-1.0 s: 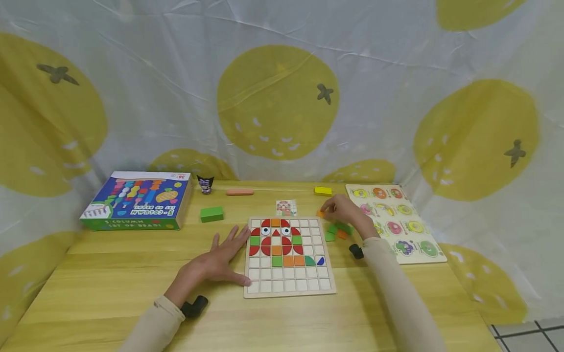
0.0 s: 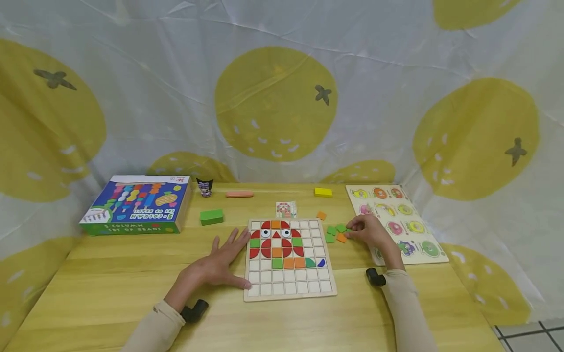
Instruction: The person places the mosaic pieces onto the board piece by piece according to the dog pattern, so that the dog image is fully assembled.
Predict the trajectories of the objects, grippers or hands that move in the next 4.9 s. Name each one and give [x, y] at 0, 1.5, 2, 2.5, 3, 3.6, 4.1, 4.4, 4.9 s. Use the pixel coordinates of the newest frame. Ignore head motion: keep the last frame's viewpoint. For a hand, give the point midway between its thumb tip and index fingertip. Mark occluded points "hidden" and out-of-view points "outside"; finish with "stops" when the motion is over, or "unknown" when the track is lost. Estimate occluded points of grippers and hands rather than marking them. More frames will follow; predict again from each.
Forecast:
green square tile: [349, 233] [277, 272] stops
right hand: [341, 233] [272, 271] [271, 276] [272, 271] [313, 218] [317, 217] [319, 219] [320, 218] [325, 214]

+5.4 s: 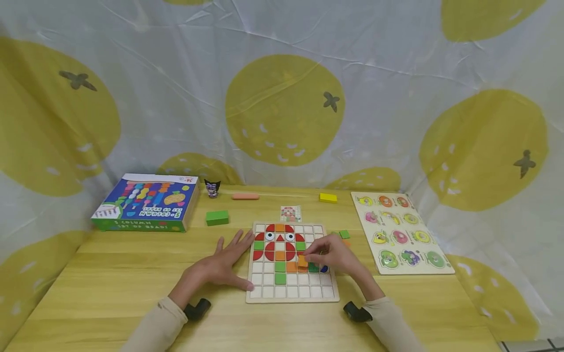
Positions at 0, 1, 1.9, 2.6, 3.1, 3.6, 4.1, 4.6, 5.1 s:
orange square tile: [302, 261] [292, 278] stops
orange square tile: [344, 243] [344, 243] [344, 244] [343, 243] [343, 244] [309, 272] [303, 278] stops
right hand: [299, 259] [287, 278] [340, 246] [341, 247] [340, 245] [306, 270] [300, 277] [300, 275] [335, 233]

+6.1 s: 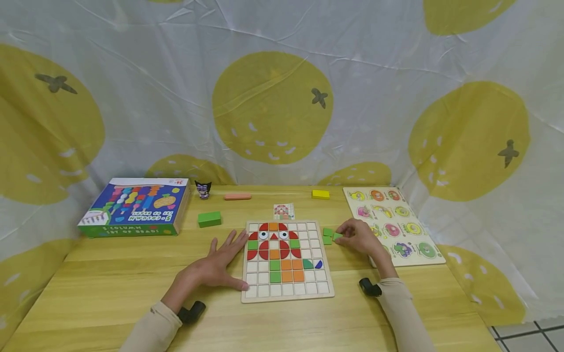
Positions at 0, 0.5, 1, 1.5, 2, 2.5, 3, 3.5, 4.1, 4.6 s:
green square tile: [337, 237] [335, 244] [312, 271] [309, 275] stops
green square tile: [328, 232] [328, 232] [328, 232] [328, 232] [328, 232] [328, 232] [327, 233] [329, 235] [296, 261] [276, 289]
right hand: [332, 238] [333, 241] [307, 268] [303, 268] [306, 265] [324, 234] [324, 235] [326, 234] [294, 258] [272, 286]

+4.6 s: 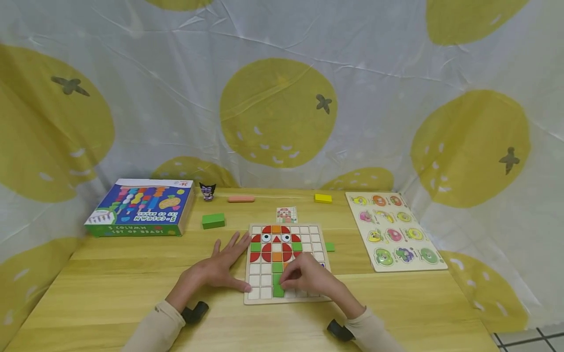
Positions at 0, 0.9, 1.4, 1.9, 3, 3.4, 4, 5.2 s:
green square tile: [330, 246] [330, 246] [330, 246] [330, 248] [335, 253] [324, 269] [315, 292] [315, 290]
right hand: [274, 288] [290, 268] [326, 250] [325, 251] [332, 252] [322, 268] [311, 287] [314, 277]

